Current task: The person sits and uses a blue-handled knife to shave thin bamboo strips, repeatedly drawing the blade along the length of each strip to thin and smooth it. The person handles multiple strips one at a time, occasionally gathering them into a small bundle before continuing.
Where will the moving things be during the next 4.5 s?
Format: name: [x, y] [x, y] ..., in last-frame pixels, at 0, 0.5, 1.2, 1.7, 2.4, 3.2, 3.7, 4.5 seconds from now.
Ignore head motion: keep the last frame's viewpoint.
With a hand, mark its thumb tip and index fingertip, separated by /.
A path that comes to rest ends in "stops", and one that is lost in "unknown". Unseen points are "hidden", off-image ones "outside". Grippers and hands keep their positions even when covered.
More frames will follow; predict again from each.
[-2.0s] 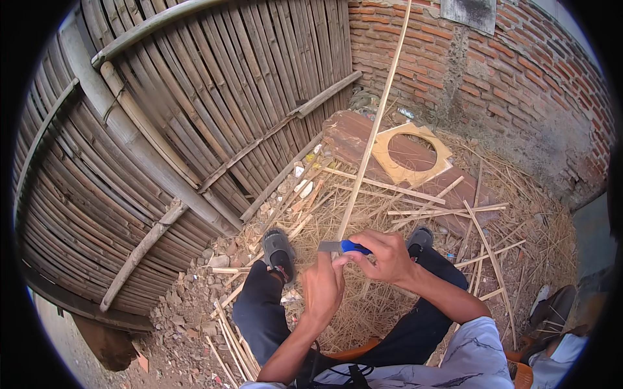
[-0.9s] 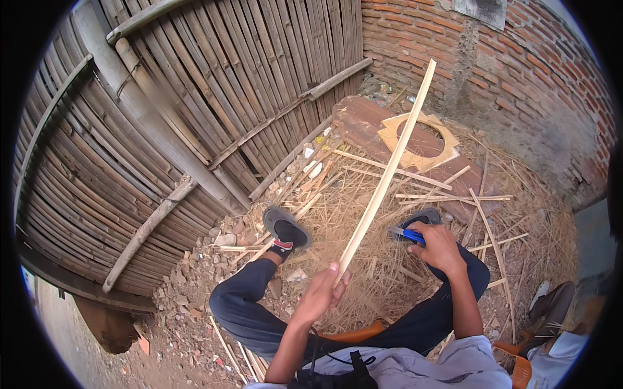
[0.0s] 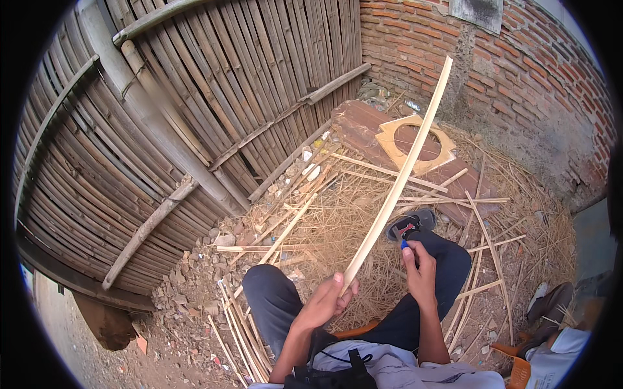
blue-handled knife: [405, 245] [369, 267] [410, 171] [385, 223] [385, 219] [361, 250] [400, 187] [363, 249]
long flat bamboo strip: [405, 175] [400, 153] [389, 163] [374, 161] [405, 152] [392, 142] [395, 158] [394, 143]
left hand: [338, 272]/[355, 292] [336, 274]/[352, 297] [332, 273]/[335, 298] [332, 260]/[341, 288] [369, 267]/[360, 265] [358, 258]/[361, 267] [349, 272]/[348, 285] [356, 264]/[360, 266]
right hand: [407, 247]/[403, 247] [363, 276]/[372, 263] [407, 174]/[410, 172] [369, 230]/[364, 218] [377, 225]/[378, 218] [361, 257]/[366, 242] [395, 191]/[403, 184] [359, 256]/[369, 242]

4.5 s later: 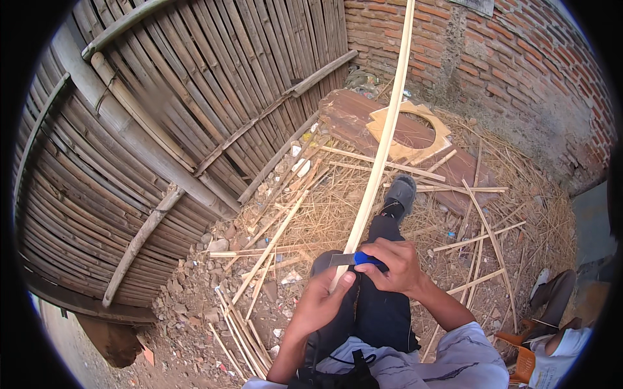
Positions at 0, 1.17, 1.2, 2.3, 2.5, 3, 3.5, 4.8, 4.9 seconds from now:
blue-handled knife: [358, 259] [418, 179] [424, 173] [348, 258] [347, 261] [391, 208] [394, 214] [447, 157] [412, 188]
long flat bamboo strip: [386, 138] [397, 186] [397, 188] [386, 140] [384, 146] [393, 172] [360, 170] [364, 186] [360, 171]
left hand: [351, 275]/[356, 276] [333, 301]/[332, 304] [332, 301]/[331, 303] [341, 270]/[333, 270] [343, 270]/[335, 266] [333, 285]/[326, 296] [317, 284]/[311, 289] [311, 295]/[303, 305] [314, 287]/[310, 295]
right hand: [354, 267]/[364, 251] [416, 181]/[420, 177] [420, 176]/[424, 173] [345, 268]/[353, 251] [344, 269]/[352, 253] [388, 210]/[395, 203] [392, 218]/[396, 211] [443, 161]/[442, 161] [408, 190]/[411, 187]

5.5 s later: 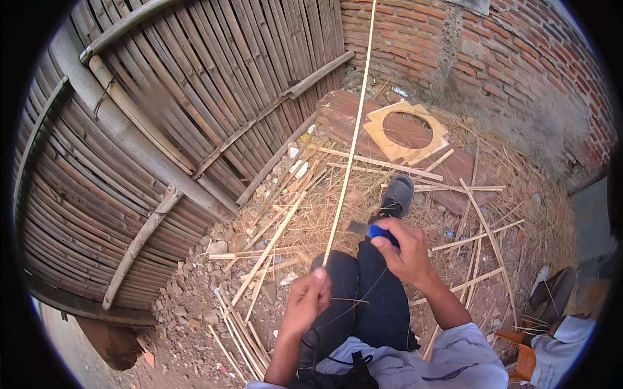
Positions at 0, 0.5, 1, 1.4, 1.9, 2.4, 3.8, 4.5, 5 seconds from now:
blue-handled knife: [373, 230] [355, 245] [421, 179] [379, 220] [359, 243] [348, 256] [341, 258] [391, 159] [364, 120]
long flat bamboo strip: [355, 136] [386, 144] [379, 183] [399, 172] [386, 148] [386, 147] [366, 149] [363, 193] [319, 210]
left hand: [320, 270]/[323, 295] [336, 276]/[332, 278] [321, 294]/[313, 304] [331, 282]/[321, 286] [334, 267]/[326, 267] [339, 265]/[334, 258] [329, 272]/[332, 285] [298, 306]/[298, 320] [271, 317]/[277, 331]
right hand: [370, 240]/[376, 227] [355, 251]/[365, 236] [416, 185]/[415, 183] [360, 226]/[359, 226] [354, 250]/[361, 237] [346, 263]/[355, 249] [340, 266]/[347, 252] [393, 162]/[398, 157] [366, 121]/[372, 119]

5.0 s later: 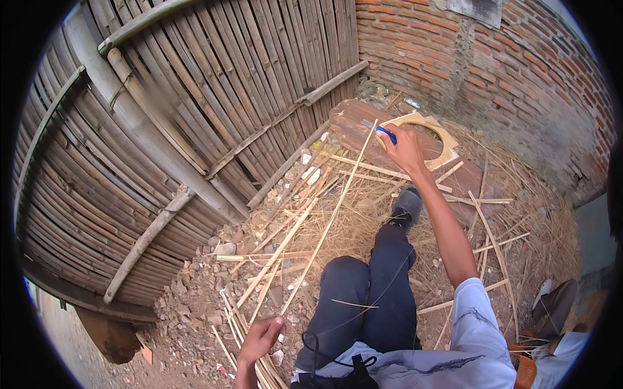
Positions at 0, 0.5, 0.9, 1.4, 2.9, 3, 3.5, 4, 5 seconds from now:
blue-handled knife: [381, 129] [390, 139] [359, 211] [337, 261] [370, 158] [366, 151] [406, 120] [389, 152] [329, 271]
long flat bamboo strip: [334, 216] [241, 212] [336, 165] [360, 156] [338, 214] [332, 217] [305, 249] [273, 205] [350, 149]
left hand: [281, 319]/[285, 334] [248, 303]/[249, 313] [310, 280]/[307, 289] [331, 271]/[326, 270] [292, 319]/[292, 334] [288, 322]/[289, 339] [263, 338]/[265, 352] [266, 299]/[269, 311] [322, 278]/[331, 292]
right hand: [383, 131]/[388, 129] [387, 140]/[397, 137] [358, 217]/[364, 206] [338, 270]/[344, 255] [367, 163]/[372, 160] [367, 155]/[372, 151] [400, 120]/[407, 122] [386, 162]/[395, 159] [332, 278]/[337, 263]

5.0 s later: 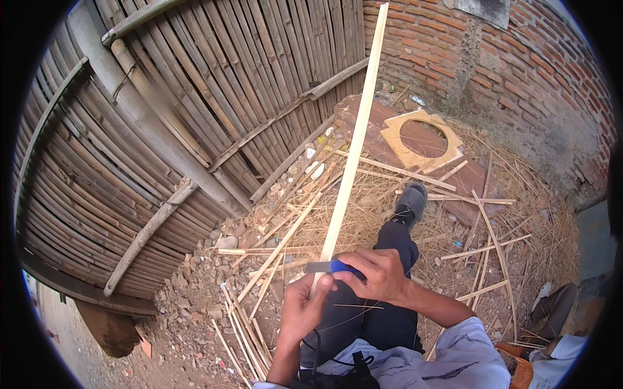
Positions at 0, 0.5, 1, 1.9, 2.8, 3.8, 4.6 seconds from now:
blue-handled knife: [334, 266] [383, 207] [340, 266] [356, 258] [410, 186] [336, 267] [388, 166]
long flat bamboo strip: [357, 144] [378, 172] [366, 151] [353, 158] [385, 200] [365, 168] [350, 221]
left hand: [326, 274]/[335, 288] [330, 294]/[333, 303] [339, 274]/[334, 272] [329, 279]/[321, 283] [322, 306]/[317, 313] [331, 280]/[323, 283] [302, 318]/[300, 325]
right hand: [336, 274]/[341, 259] [378, 217]/[386, 206] [342, 274]/[347, 260] [356, 262]/[362, 249] [407, 191]/[413, 187] [341, 270]/[347, 258] [387, 170]/[391, 167]

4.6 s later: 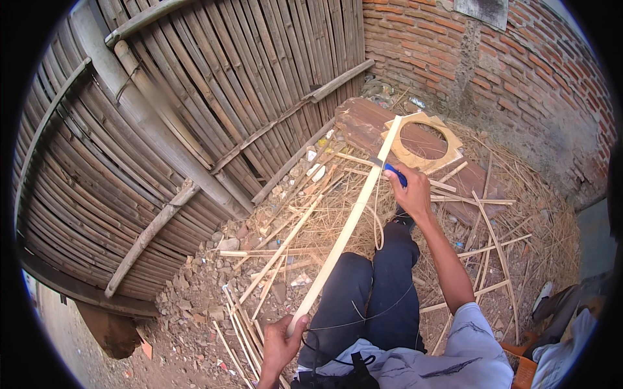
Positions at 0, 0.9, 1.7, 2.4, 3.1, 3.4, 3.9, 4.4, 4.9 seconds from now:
blue-handled knife: [388, 167] [404, 151] [410, 190] [361, 255] [383, 211] [393, 178] [413, 131] [339, 250] [388, 185]
long flat bamboo strip: [351, 222] [236, 238] [394, 179] [395, 155] [381, 175] [365, 210] [289, 219] [364, 158] [372, 196]
left hand: [305, 318]/[302, 325] [245, 319]/[248, 327] [315, 293]/[307, 288] [342, 273]/[346, 267] [330, 287]/[335, 288] [309, 309]/[317, 310] [266, 305]/[272, 306] [321, 273]/[334, 270] [317, 302]/[330, 301]
right hand: [388, 171]/[392, 169] [413, 159]/[412, 149] [385, 202]/[378, 198] [356, 265]/[365, 248] [374, 225]/[382, 215] [392, 184]/[396, 178] [412, 133]/[415, 135] [339, 260]/[343, 246] [385, 189]/[389, 186]

